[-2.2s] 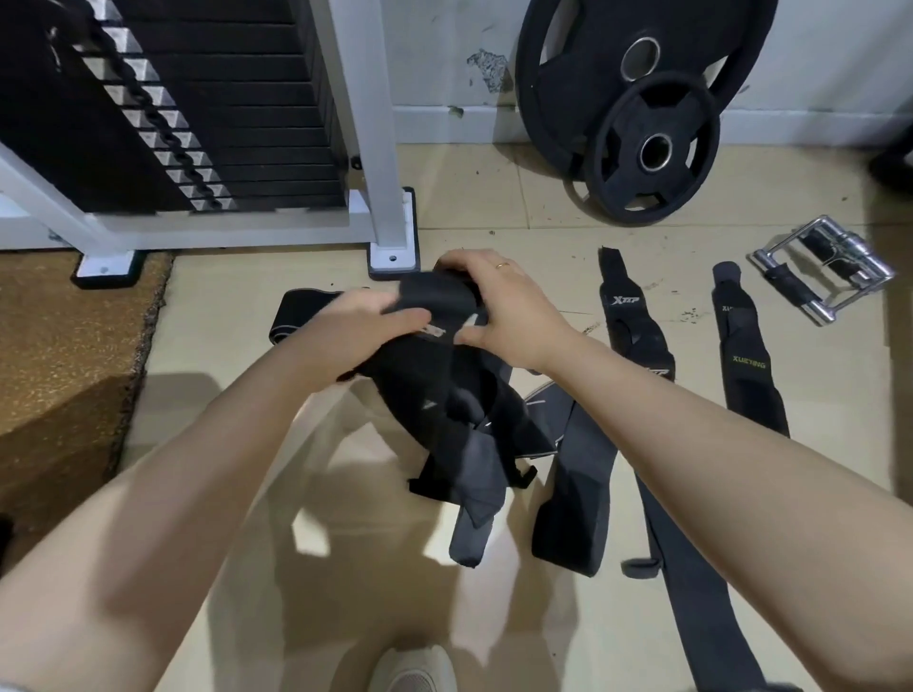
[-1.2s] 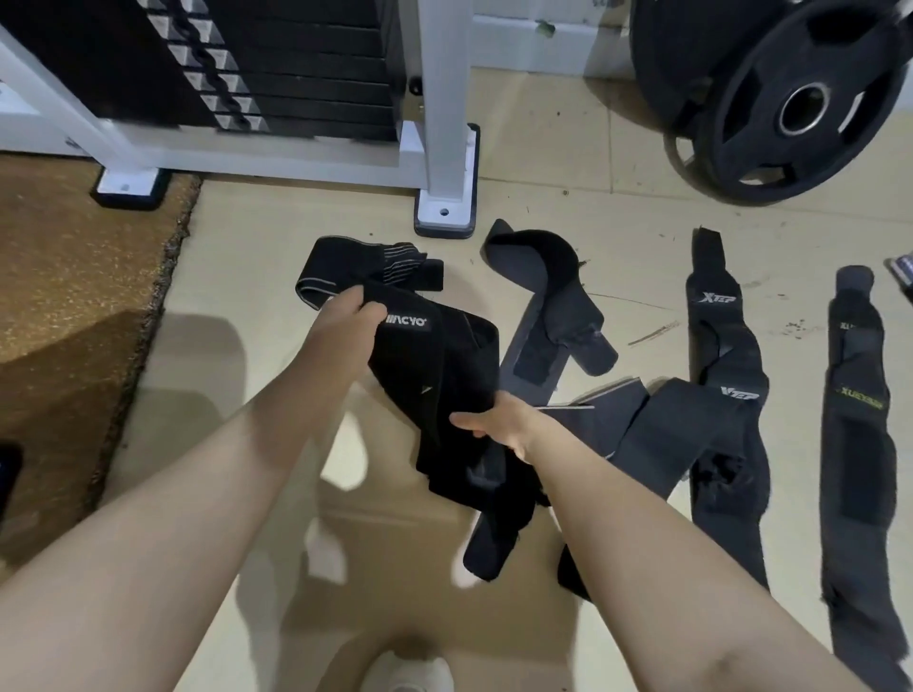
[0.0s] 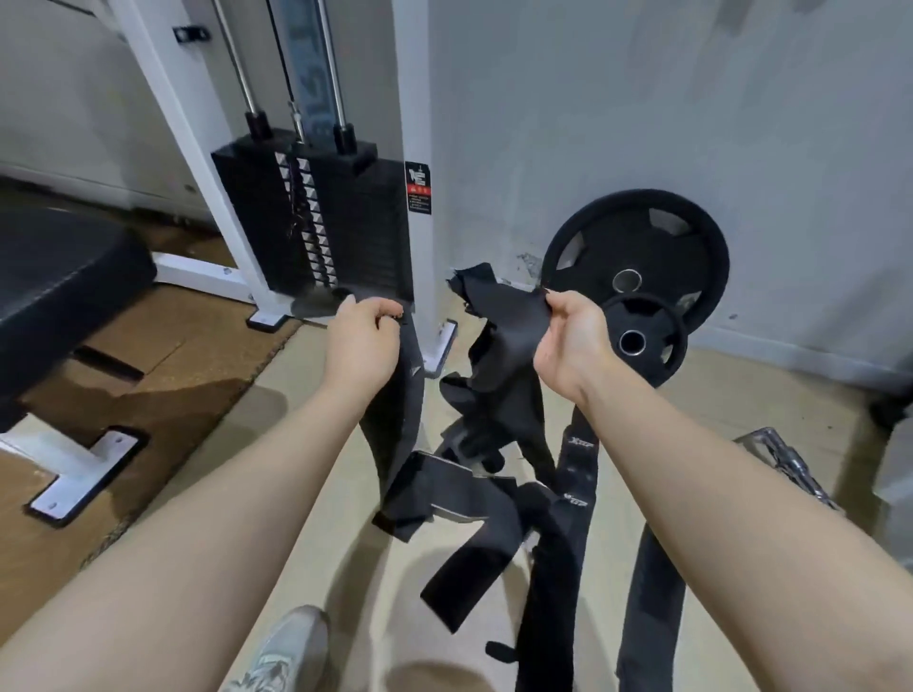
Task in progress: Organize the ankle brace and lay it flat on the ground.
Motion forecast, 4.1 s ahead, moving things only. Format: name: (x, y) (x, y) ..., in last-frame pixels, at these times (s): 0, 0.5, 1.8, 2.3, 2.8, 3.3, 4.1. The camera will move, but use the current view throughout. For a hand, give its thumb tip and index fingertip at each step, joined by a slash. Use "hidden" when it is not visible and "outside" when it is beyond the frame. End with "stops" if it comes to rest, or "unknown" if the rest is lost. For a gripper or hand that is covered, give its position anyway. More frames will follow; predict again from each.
black wrap with white MCYO label: (399, 392) (450, 414) (338, 419) (344, 429) (405, 417) (379, 404) (428, 394)
left hand: (378, 311)/(402, 306) (428, 290)/(433, 315) (330, 352)/(341, 370) (330, 340)/(342, 341) (394, 370)/(407, 365) (335, 330)/(346, 326) (327, 371)/(315, 385)
right hand: (539, 298)/(516, 287) (487, 398)/(426, 337) (418, 332)/(450, 322) (347, 378)/(346, 370) (435, 332)/(414, 332) (408, 428)/(426, 384) (513, 362)/(468, 356)

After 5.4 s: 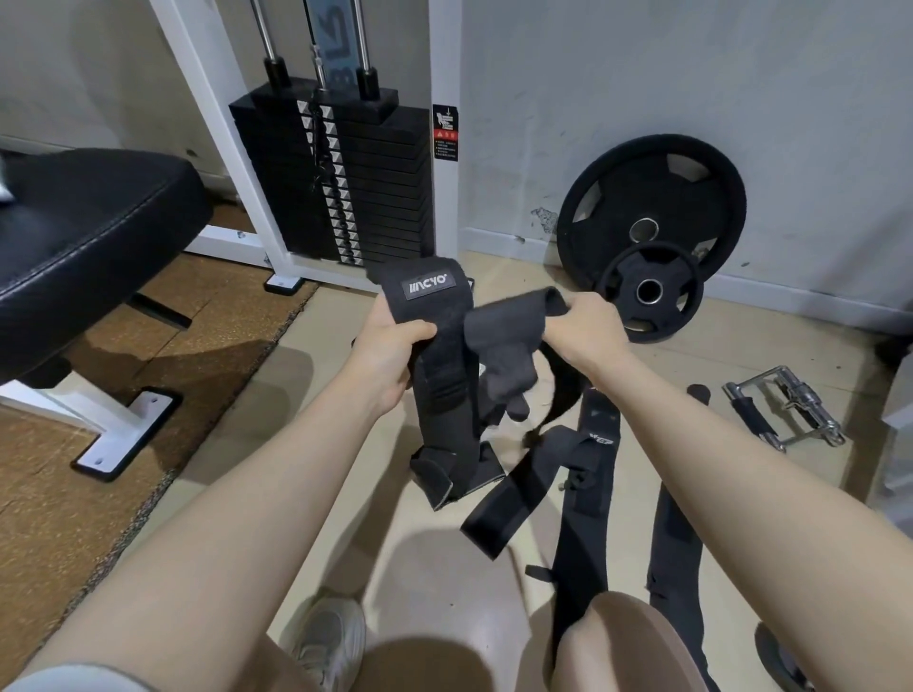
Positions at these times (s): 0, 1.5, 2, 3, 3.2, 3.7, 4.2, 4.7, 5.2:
black wrap with white MCYO label: (454, 350) (468, 346) (470, 344) (484, 335) (491, 337) (494, 371) (484, 399) (486, 399) (477, 353)
left hand: (431, 334)/(434, 286) (382, 254)/(402, 242) (396, 250)/(424, 233) (427, 237)/(453, 219) (424, 231)/(457, 222) (492, 293)/(495, 277) (494, 337)/(494, 306) (502, 357)/(511, 315) (476, 274)/(464, 243)
right hand: (532, 312)/(551, 335) (503, 351)/(479, 310) (483, 316)/(483, 310) (494, 306)/(510, 295) (482, 299)/(481, 291) (507, 274)/(498, 264) (489, 307)/(514, 221) (486, 309)/(490, 304) (461, 349)/(451, 333)

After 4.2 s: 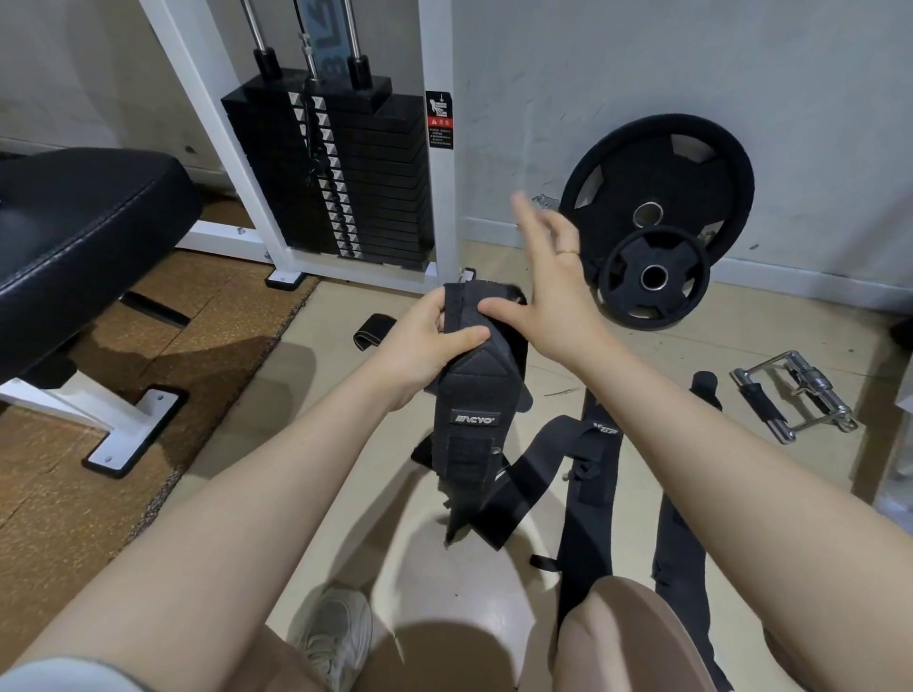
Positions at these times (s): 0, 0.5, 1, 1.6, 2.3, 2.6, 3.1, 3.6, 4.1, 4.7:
black wrap with white MCYO label: (478, 392) (479, 392) (470, 346) (524, 367) (533, 374) (549, 382) (590, 454) (593, 465) (584, 470) (516, 424)
black ankle brace with white edging: hidden hidden hidden hidden hidden hidden (506, 503) (510, 517) (459, 492) (459, 492)
black BOKEERSI wrist wrap: (525, 482) (525, 482) (525, 482) hidden hidden hidden hidden hidden (482, 415) (315, 422)
left hand: (486, 329)/(486, 297) (495, 349)/(503, 306) (466, 265)/(454, 234) (533, 359)/(539, 343) (541, 394)/(544, 384) (521, 425)/(522, 422) (506, 436)/(520, 435) (541, 454)/(556, 453) (450, 418)/(464, 417) (454, 427)/(462, 406)
right hand: (480, 299)/(504, 209) (477, 300)/(481, 295) (453, 342)/(443, 326) (540, 278)/(525, 269) (535, 322)/(538, 282) (566, 327)/(576, 290) (601, 448)/(602, 401) (605, 460)/(612, 413) (609, 459)/(602, 411) (541, 410)/(541, 375)

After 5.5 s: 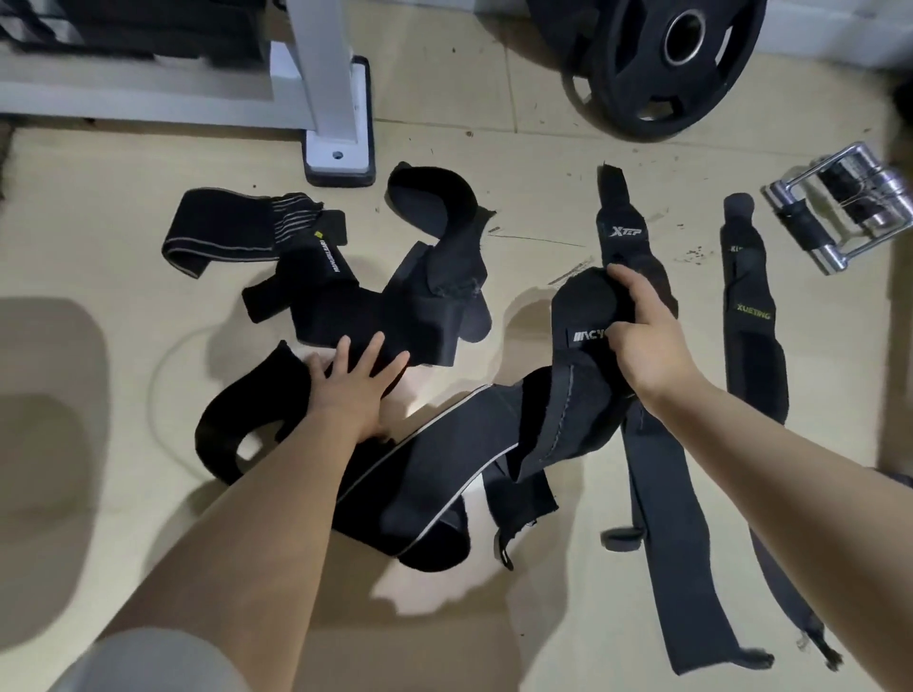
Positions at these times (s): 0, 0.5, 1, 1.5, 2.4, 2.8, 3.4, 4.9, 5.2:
black wrap with white MCYO label: (582, 385) (545, 418) (710, 448) (758, 490) (692, 449) (673, 345) (549, 304) (561, 345) (569, 371)
black ankle brace with white edging: (435, 471) (402, 501) (408, 488) (287, 460) stops
left hand: (388, 421)/(402, 347) (427, 395)/(428, 378) (482, 452)/(474, 462) (398, 396)/(363, 360) (745, 316)/(664, 296) (639, 268)/(640, 155) (506, 316)/(475, 305) (536, 382)/(518, 404) (552, 433)/(519, 418)
right hand: (618, 337)/(602, 263) (586, 364)/(548, 281) (779, 387)/(719, 248) (798, 427)/(734, 258) (667, 352)/(646, 286) (616, 375)/(588, 343) (589, 315)/(597, 319) (544, 443)/(536, 440) (583, 481)/(579, 493)

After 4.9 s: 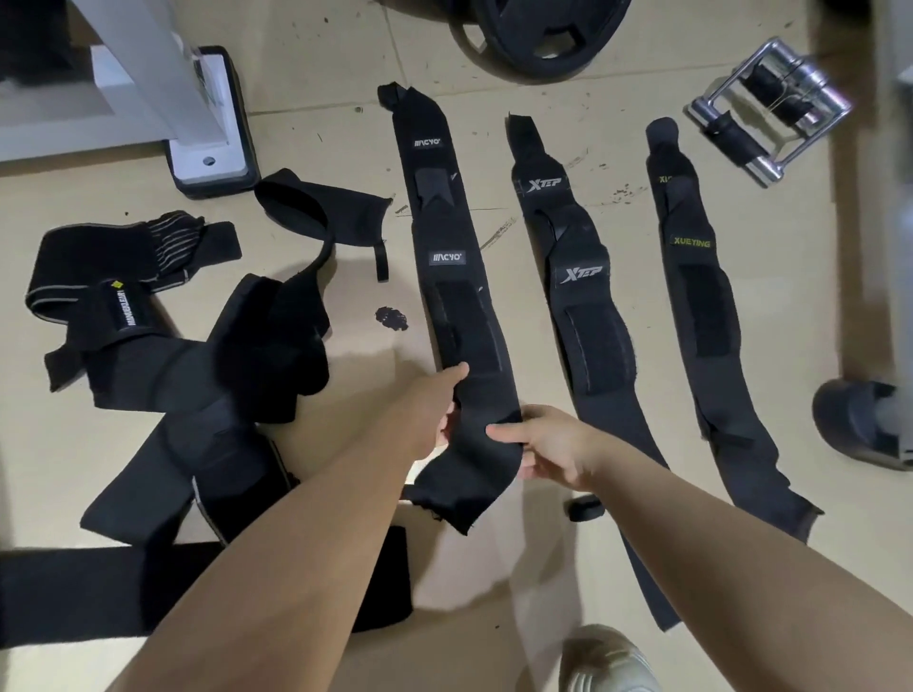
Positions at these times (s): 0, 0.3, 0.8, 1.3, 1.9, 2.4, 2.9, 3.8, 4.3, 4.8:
black wrap with white MCYO label: (464, 325) (475, 349) (501, 389) (509, 418) (507, 412) (486, 361) stops
black ankle brace with white edging: (240, 478) (240, 478) (240, 478) (240, 478) (240, 478) (270, 469) (303, 418) (594, 389) (459, 526) (494, 472)
black BOKEERSI wrist wrap: (128, 588) (128, 588) (128, 588) (128, 588) (128, 588) (166, 566) (339, 499) (243, 537) (243, 537) (262, 544)
left hand: (469, 364)/(461, 389) (495, 415)/(464, 405) (493, 486)/(485, 476) (506, 555)/(511, 508) (456, 514)/(462, 493) (328, 544)/(255, 563) (316, 592)/(343, 517) outside outside (284, 578)/(360, 528)
right hand: (483, 428)/(479, 426) (527, 461)/(531, 473) (570, 487)/(558, 490) (579, 483)/(543, 464) (505, 444)/(472, 429) (348, 585)/(341, 555) (427, 478)/(429, 450) outside (563, 575)/(561, 458) (491, 539)/(489, 547)

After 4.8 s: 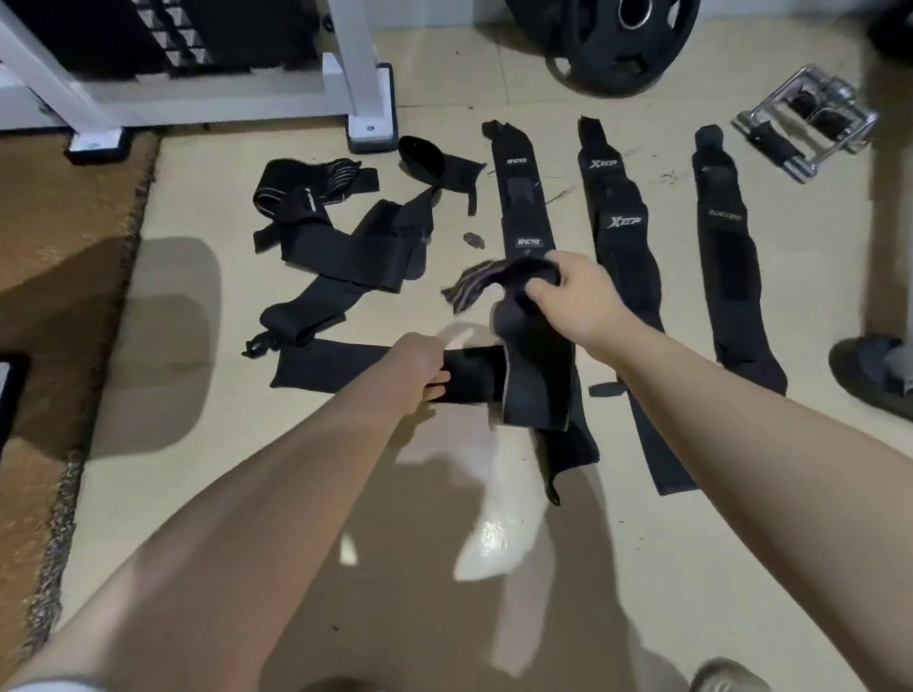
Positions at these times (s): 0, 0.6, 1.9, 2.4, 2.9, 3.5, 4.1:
black ankle brace with white edging: (535, 342) (585, 398) (721, 261) (588, 357) (533, 334) (453, 290) (389, 327)
black BOKEERSI wrist wrap: (364, 368) (383, 387) (391, 310) (456, 261) (365, 434) (402, 427) (402, 427)
left hand: (402, 307)/(441, 326) (481, 386)/(481, 339) (462, 157)/(470, 275) (398, 235)/(421, 229) (352, 380)/(326, 335) (423, 304)/(429, 293) (342, 317)/(343, 310)
right hand: (528, 286)/(526, 294) (654, 319)/(636, 306) (655, 220)/(709, 250) (586, 332)/(508, 301) (574, 278)/(541, 276) (559, 324)/(538, 321) (569, 396)/(556, 373)

